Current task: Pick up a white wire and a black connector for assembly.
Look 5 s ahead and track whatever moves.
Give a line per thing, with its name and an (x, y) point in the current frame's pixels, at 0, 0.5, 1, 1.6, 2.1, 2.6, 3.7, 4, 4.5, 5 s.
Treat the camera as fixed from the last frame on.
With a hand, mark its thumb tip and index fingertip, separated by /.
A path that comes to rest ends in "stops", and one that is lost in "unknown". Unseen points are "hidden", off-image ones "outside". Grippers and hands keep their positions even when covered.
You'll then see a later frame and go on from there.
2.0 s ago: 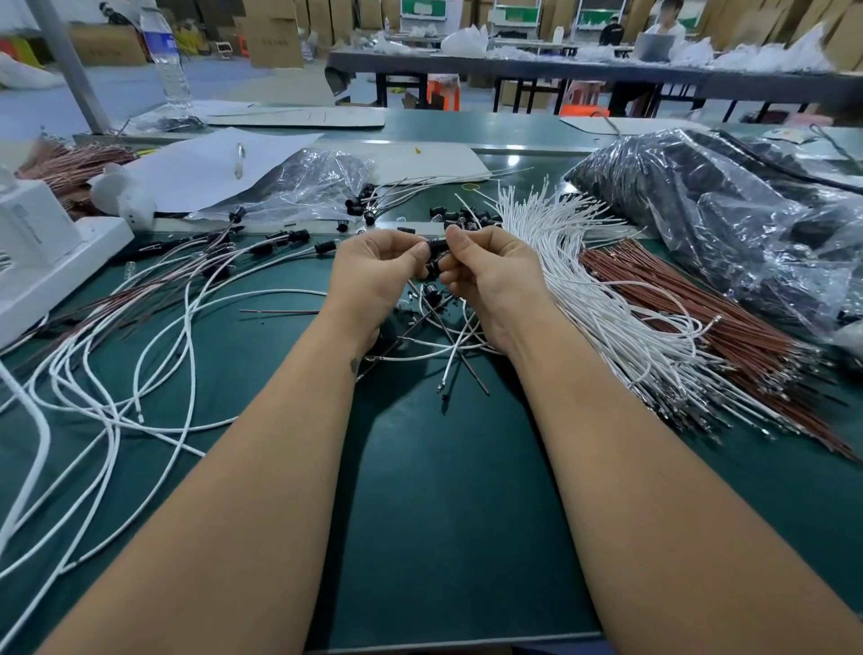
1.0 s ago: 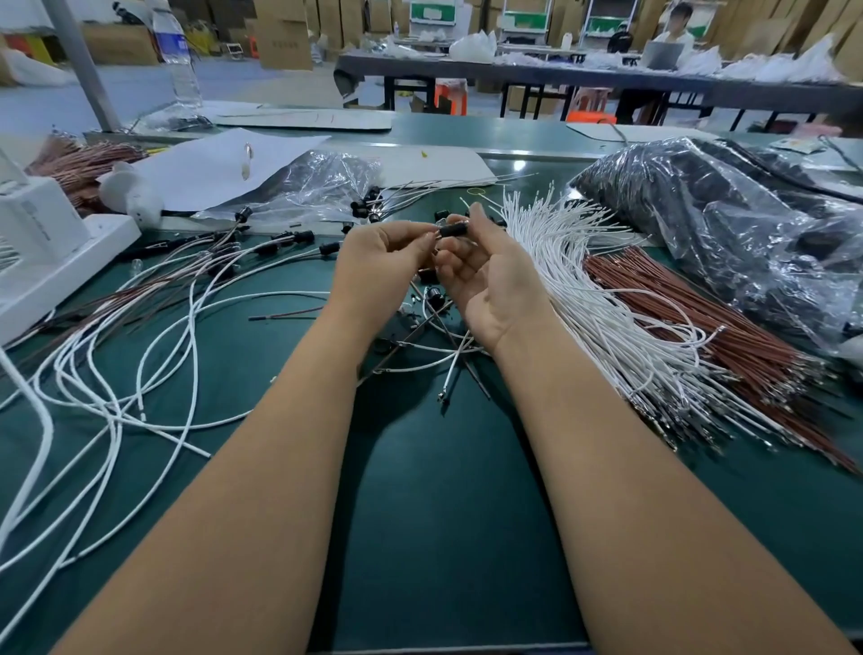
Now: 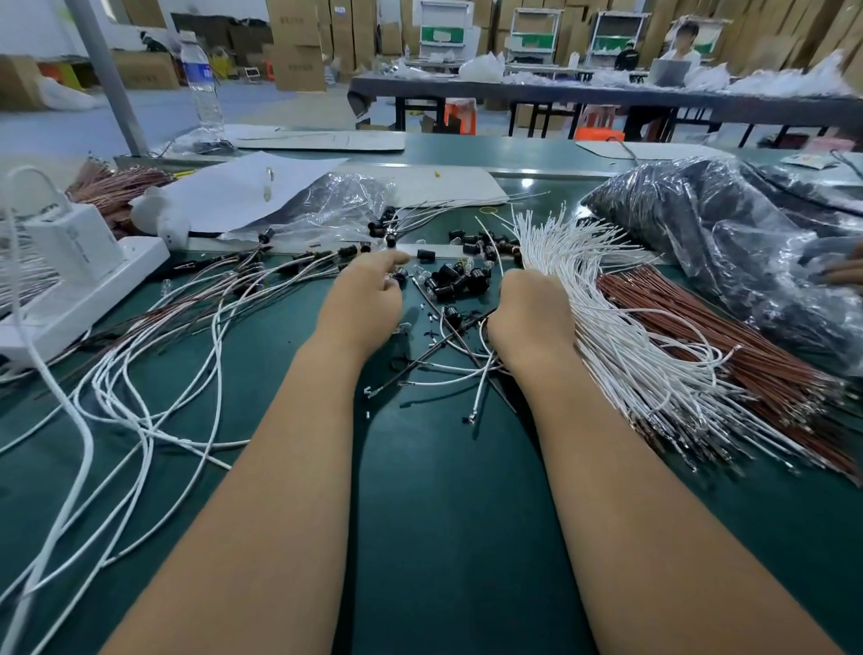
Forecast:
white wire: hidden hidden hidden (656, 313) (659, 312) (662, 312) (661, 311) (660, 311) (656, 329) (465, 315)
black connector: (426, 255) (426, 255) (426, 255) (426, 255) (426, 255) (425, 256) (429, 260) (432, 263) (442, 271) (459, 265)
left hand: (384, 283)/(410, 253) (432, 261)/(468, 221) (447, 251)/(449, 254) (428, 261)/(410, 298) (457, 309)/(456, 302) (424, 263)/(437, 241) (429, 276)/(430, 251) (432, 275)/(435, 250) (432, 263)/(436, 244) (419, 258)/(434, 246)
right hand: (522, 307)/(511, 312) (499, 268)/(479, 254) (527, 263)/(511, 227) (497, 274)/(478, 266) (493, 261)/(477, 254) (486, 262)/(470, 248) (482, 271)/(466, 265) (472, 273)/(457, 263) (455, 274)/(451, 266) (471, 268)/(471, 260)

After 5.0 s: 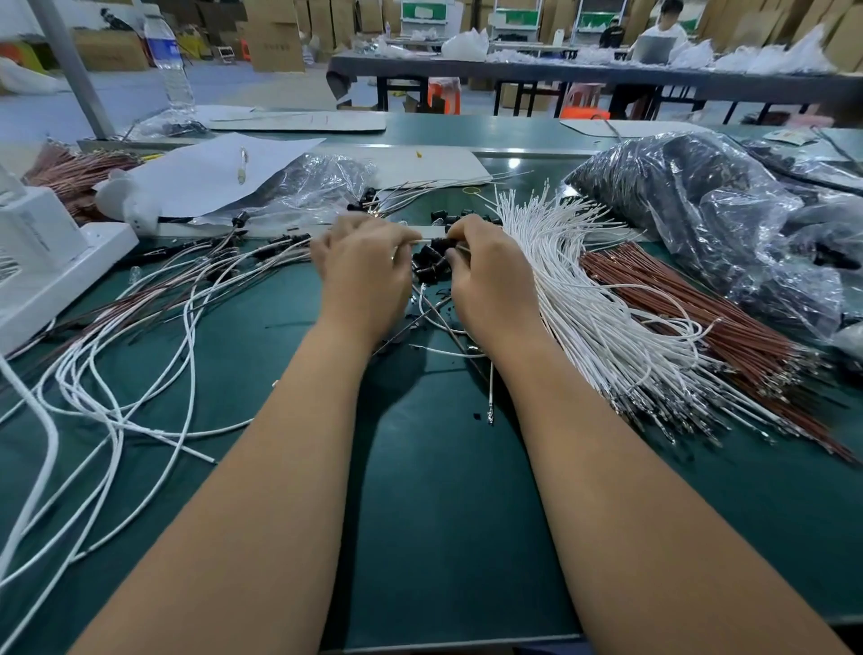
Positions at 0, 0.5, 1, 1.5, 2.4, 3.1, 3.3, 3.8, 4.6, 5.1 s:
white wire: (447, 297) (264, 287) (260, 272) (262, 270) (266, 270) stops
left hand: (399, 239)/(414, 227) (419, 244)/(434, 235) (403, 248)/(426, 244) (407, 242)/(415, 246) (414, 241)/(418, 241) (417, 253)/(421, 263) (414, 245)/(417, 250) (419, 237)/(422, 239) (430, 252)/(430, 249) (426, 250)/(429, 253)
right hand: (452, 248)/(452, 240) (454, 250)/(451, 244) (454, 253)/(452, 246) (450, 246)/(450, 236) (460, 231)/(454, 237) (454, 238)/(447, 237) (456, 236)/(454, 240) (468, 239)/(465, 247) (457, 235)/(455, 236) (449, 244)/(441, 234)

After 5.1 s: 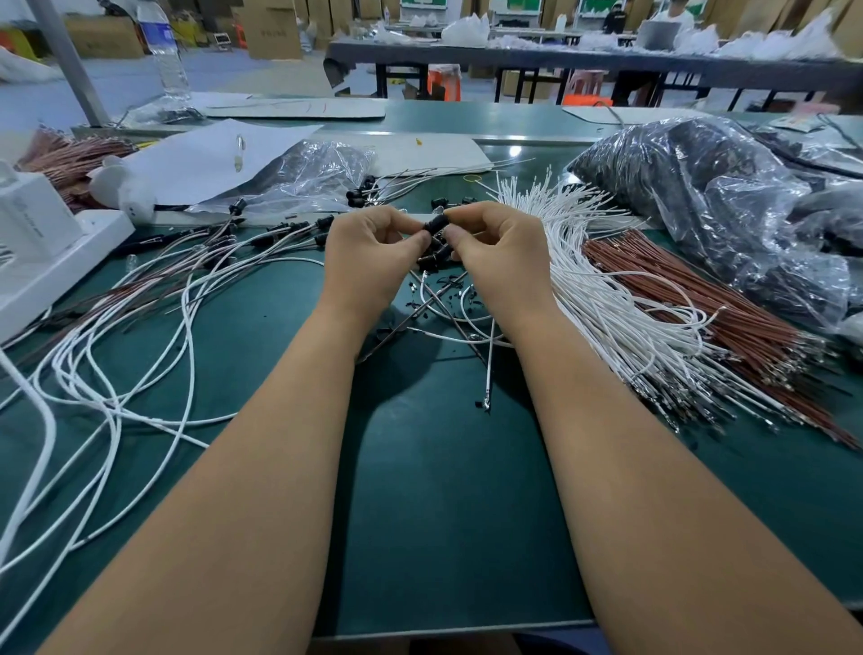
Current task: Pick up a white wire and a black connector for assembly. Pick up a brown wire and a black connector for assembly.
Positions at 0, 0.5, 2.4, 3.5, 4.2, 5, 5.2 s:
white wire: (263, 263) (262, 268) (273, 268) (255, 261) (258, 262) (229, 273) (234, 273)
black connector: (436, 224) (451, 222) (486, 274) (424, 241) (428, 239) (485, 227) (465, 232)
brown wire: hidden hidden (579, 254) (581, 262) (571, 271) (412, 224) (404, 228)
left hand: (426, 237)/(429, 239) (437, 230)/(448, 214) (476, 267)/(471, 276) (412, 232)/(413, 242) (416, 231)/(417, 240) (338, 232)/(336, 231) (351, 247)/(356, 202)
right hand: (449, 231)/(441, 220) (460, 221)/(461, 211) (646, 174)/(642, 157) (485, 230)/(463, 227) (477, 242)/(448, 225) (487, 225)/(482, 216) (468, 230)/(464, 224)

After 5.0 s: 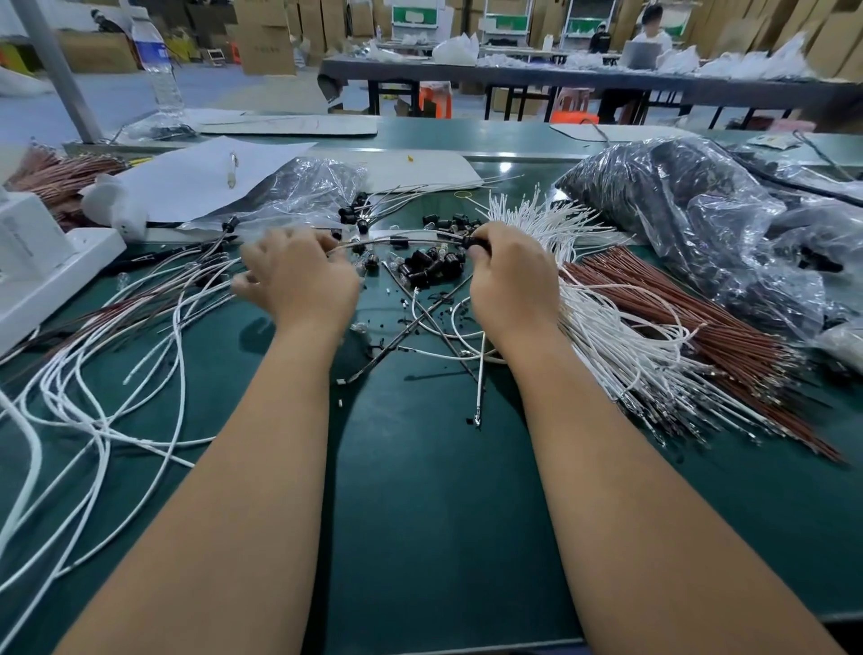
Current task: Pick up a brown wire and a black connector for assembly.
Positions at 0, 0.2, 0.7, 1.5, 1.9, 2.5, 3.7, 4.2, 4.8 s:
white wire: (222, 290) (227, 290) (240, 288) (243, 291) (246, 293) (246, 295) (247, 296) (243, 299) (235, 294)
black connector: (476, 243) (457, 248) (421, 258) (430, 254) (436, 255) (438, 255) (436, 249) (434, 257) (344, 212)
brown wire: (405, 240) (397, 244) (308, 307) (307, 307) (310, 309) (311, 317) (307, 316) (294, 317) (271, 340)
left hand: (332, 248)/(330, 247) (344, 264)/(349, 219) (404, 261)/(408, 256) (418, 260)/(418, 264) (418, 262)/(420, 270) (426, 267)/(428, 274) (420, 258)/(427, 266) (427, 270)/(436, 266) (341, 225)/(350, 224)
right hand: (478, 241)/(473, 232) (459, 247)/(456, 240) (454, 258)/(454, 238) (469, 244)/(460, 239) (465, 242)/(461, 243) (461, 243)/(457, 243) (444, 259)/(448, 263) (439, 255)/(447, 254) (451, 271)/(433, 251)

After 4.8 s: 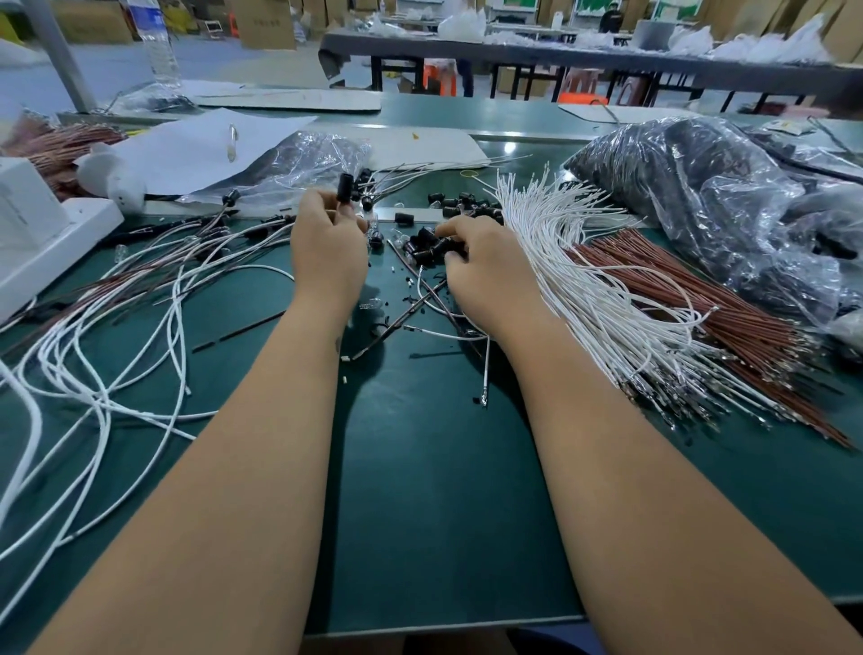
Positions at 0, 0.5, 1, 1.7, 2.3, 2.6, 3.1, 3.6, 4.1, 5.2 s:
black connector: (345, 188) (363, 190) (411, 214) (435, 237) (437, 239) (441, 247) (436, 245) (437, 235) (423, 216) (428, 242)
brown wire: (270, 319) (270, 321) (273, 314) (282, 309) (279, 314) (282, 314) (270, 318) (271, 324) (295, 289) (306, 287)
left hand: (342, 201)/(351, 200) (357, 204)/(355, 202) (398, 228)/(412, 230) (420, 243)/(430, 248) (425, 246)/(426, 243) (428, 253)/(429, 250) (423, 249)/(425, 251) (424, 236)/(427, 241) (416, 219)/(427, 213) (419, 244)/(421, 247)
right hand: (455, 251)/(436, 230) (380, 297)/(367, 291) (443, 210)/(438, 220) (453, 214)/(447, 227) (454, 226)/(452, 230) (454, 236)/(452, 240) (450, 233)/(450, 243) (454, 225)/(450, 231) (462, 213)/(455, 218) (425, 228)/(440, 233)

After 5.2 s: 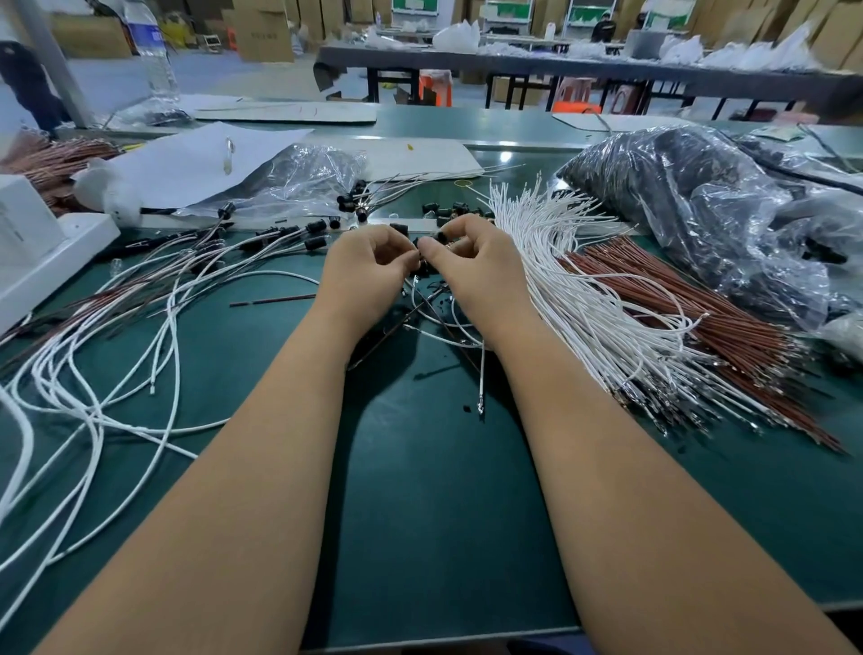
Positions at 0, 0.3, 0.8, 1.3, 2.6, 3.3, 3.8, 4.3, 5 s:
black connector: (423, 251) (427, 254) (421, 250) (436, 247) (428, 242) (432, 237) (435, 232) (445, 241) (424, 231)
brown wire: (302, 297) (304, 299) (305, 296) (300, 290) (298, 288) (303, 294) (308, 299) (302, 306) (318, 262)
left hand: (415, 253)/(417, 257) (416, 254)/(421, 257) (411, 264)/(421, 264) (413, 259)/(414, 253) (413, 246)/(413, 241) (418, 247)/(416, 251) (429, 243)/(424, 251) (429, 257)/(444, 234) (412, 237)/(427, 230)
right hand: (420, 238)/(435, 242) (428, 242)/(434, 249) (422, 254)/(429, 261) (432, 239)/(440, 247) (442, 233)/(440, 236) (445, 226)/(445, 225) (430, 241)/(431, 228) (442, 231)/(447, 217) (417, 250)/(424, 228)

